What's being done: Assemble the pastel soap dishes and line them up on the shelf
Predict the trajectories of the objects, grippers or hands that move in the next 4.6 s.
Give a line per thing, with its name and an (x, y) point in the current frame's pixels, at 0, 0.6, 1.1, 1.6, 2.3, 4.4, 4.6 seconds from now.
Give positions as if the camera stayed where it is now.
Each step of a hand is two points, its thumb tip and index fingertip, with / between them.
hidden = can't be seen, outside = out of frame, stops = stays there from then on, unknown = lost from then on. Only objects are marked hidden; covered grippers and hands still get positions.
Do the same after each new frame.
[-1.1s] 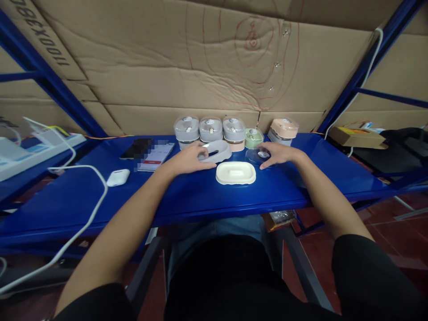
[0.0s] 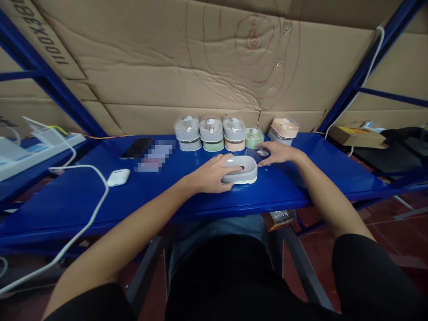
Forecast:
gray soap dish tray: (239, 168) (238, 169) (238, 168) (238, 168) (237, 169) hidden (295, 138)
clear soap dish lid: (258, 154) (258, 154) (252, 151) (238, 162) (237, 164) hidden (296, 134)
left hand: (230, 185)/(243, 170) (232, 187)/(242, 173) (238, 187)/(231, 146) (238, 186)/(227, 140) (238, 183)/(233, 149) (235, 177)/(236, 159) (235, 177)/(237, 159)
right hand: (257, 167)/(253, 149) (257, 167)/(253, 149) (250, 167)/(241, 146) (237, 178)/(226, 152) (241, 185)/(229, 155) unknown

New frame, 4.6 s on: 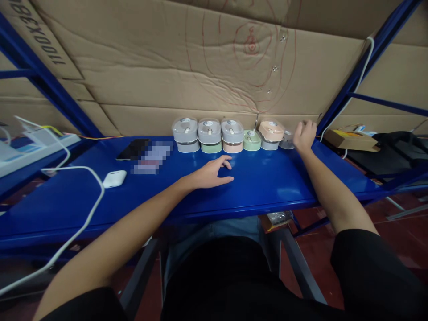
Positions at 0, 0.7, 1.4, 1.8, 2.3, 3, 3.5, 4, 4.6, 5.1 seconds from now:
green soap dish tray: (251, 140) (249, 141) (251, 148) (262, 161) (242, 173) (241, 173) (230, 157) (219, 156) (241, 173) (243, 175)
clear soap dish lid: (251, 136) (250, 136) (251, 143) (261, 152) (239, 165) (258, 151) (257, 157) (256, 158) (256, 157) (256, 149)
left hand: (233, 179)/(235, 161) (233, 179)/(235, 161) (233, 179)/(234, 162) (233, 179)/(234, 161) (235, 187)/(233, 153) (235, 190)/(241, 174) (228, 170)/(225, 162) (218, 170)/(213, 163) (234, 190)/(236, 178) (235, 192)/(239, 161)
right hand: (297, 124)/(299, 122) (246, 147)/(248, 141) (247, 154)/(249, 144) (250, 151)/(261, 142) (243, 182)/(230, 152) (248, 159)/(255, 153) (249, 168)/(254, 156) (251, 171)/(254, 155) (253, 169)/(254, 151) (248, 162)/(251, 144)

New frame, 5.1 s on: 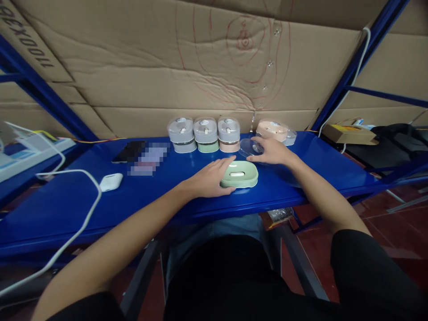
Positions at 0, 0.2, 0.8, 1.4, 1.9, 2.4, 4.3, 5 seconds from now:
gray soap dish tray: (291, 137) (291, 137) (291, 137) (291, 137) (291, 137) (291, 137) (246, 147) (238, 166)
clear soap dish lid: (292, 133) (292, 133) (292, 133) (292, 133) (292, 133) (292, 133) (246, 141) (238, 159)
clear soap dish lid: (252, 147) (241, 156) (233, 165) (235, 166) (235, 165) (235, 166) (236, 166) hidden
stacked peach and gray soap dishes: (272, 133) (272, 133) (272, 133) (272, 133) (267, 134) (259, 134) (251, 131) (251, 131)
left hand: (234, 190)/(237, 160) (236, 190)/(229, 150) (235, 185)/(231, 154) (231, 183)/(229, 158) (231, 183)/(228, 159) (231, 183)/(229, 158) (232, 185)/(229, 150) (232, 185)/(231, 147)
right hand: (246, 160)/(248, 141) (239, 169)/(233, 145) (233, 183)/(222, 156) (261, 128)/(266, 120) (267, 140)/(273, 123) (257, 140)/(266, 122) (253, 161)/(246, 132) (245, 183)/(232, 151)

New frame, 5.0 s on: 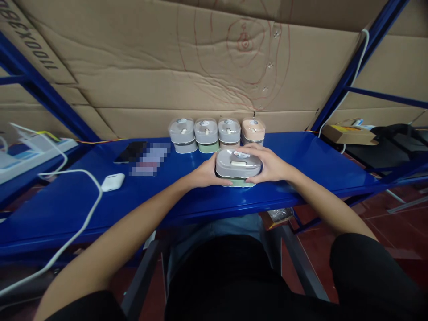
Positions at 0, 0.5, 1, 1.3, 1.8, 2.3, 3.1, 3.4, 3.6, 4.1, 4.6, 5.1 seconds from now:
gray soap dish tray: (239, 166) (294, 153) (280, 129) (272, 127) stops
clear soap dish lid: (239, 160) (295, 148) (280, 125) (272, 123) (269, 123) (273, 124) stops
green soap dish tray: (240, 181) (287, 167) (278, 141) (272, 141) stops
gray soap dish tray: (229, 130) (229, 130) (229, 130) (229, 130) (229, 130) (229, 130) (233, 122) (232, 137) (226, 154) (227, 164) (231, 171) (224, 160)
clear soap dish lid: (229, 125) (229, 125) (229, 125) (229, 125) (229, 125) (229, 125) (234, 117) (232, 130) (226, 148) (227, 159) (251, 151) (253, 156)
cream soap dish base: hidden hidden hidden hidden hidden hidden hidden (230, 146) (225, 163) (235, 177) (231, 178) (231, 178)
left hand: (233, 185)/(231, 148) (232, 179)/(229, 152) (232, 179)/(229, 153) (232, 179)/(231, 155) (232, 180)/(230, 155) (232, 180)/(230, 156) (230, 174)/(228, 152) (215, 146)/(215, 138) (221, 157)/(219, 147) (229, 179)/(225, 150) (228, 186)/(232, 170) (224, 168)/(220, 166)
right hand: (245, 183)/(232, 151) (292, 167)/(295, 141) (272, 137)/(285, 121) (270, 125)/(279, 120) (276, 119)/(285, 118) (226, 149)/(224, 119) (234, 134)/(235, 110) (236, 146)/(235, 123) (232, 163)/(228, 144) (227, 175)/(219, 154) (246, 160)/(248, 152) (255, 170)/(247, 151)

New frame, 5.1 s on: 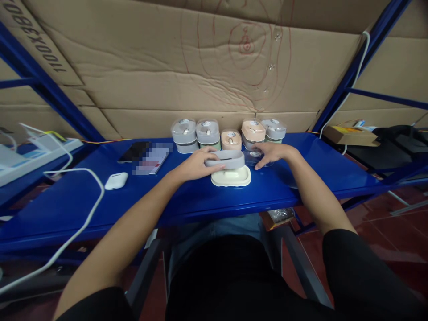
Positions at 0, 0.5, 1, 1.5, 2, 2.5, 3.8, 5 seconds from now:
gray soap dish tray: (225, 160) (214, 157) (220, 155) (235, 171) (234, 169) (230, 167) hidden (287, 138)
clear soap dish lid: (253, 156) (251, 157) (251, 157) (251, 155) (242, 149) (229, 163) hidden (287, 134)
left hand: (225, 168)/(221, 166) (217, 166)/(208, 164) (222, 167)/(216, 163) (232, 186)/(233, 170) (232, 186)/(227, 150) (231, 183)/(222, 150) (228, 176)/(225, 153) (228, 178)/(226, 157)
right hand: (255, 170)/(248, 152) (255, 171)/(248, 152) (254, 171)/(246, 151) (251, 169)/(247, 153) (241, 166)/(235, 144) (229, 178)/(221, 154) unknown

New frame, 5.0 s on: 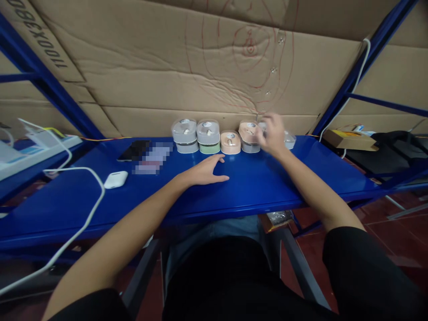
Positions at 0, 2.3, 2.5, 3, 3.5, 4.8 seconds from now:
peach soap dish tray: (230, 144) (220, 154) (216, 157) (229, 160) (235, 171) (236, 170)
clear soap dish lid: (230, 138) (254, 156) (255, 158) (257, 157) (254, 157) (236, 166)
cream soap dish base: hidden (233, 175) (233, 175) (233, 175) (233, 175) (238, 181)
left hand: (229, 179)/(227, 159) (221, 159)/(218, 159) (217, 161)/(212, 163) (227, 169)/(225, 165) (232, 186)/(229, 158) (233, 185)/(227, 150)
right hand: (257, 130)/(256, 120) (252, 167)/(249, 151) (254, 171)/(250, 153) (254, 172)/(249, 153) (253, 170)/(250, 152) (235, 183)/(227, 156)

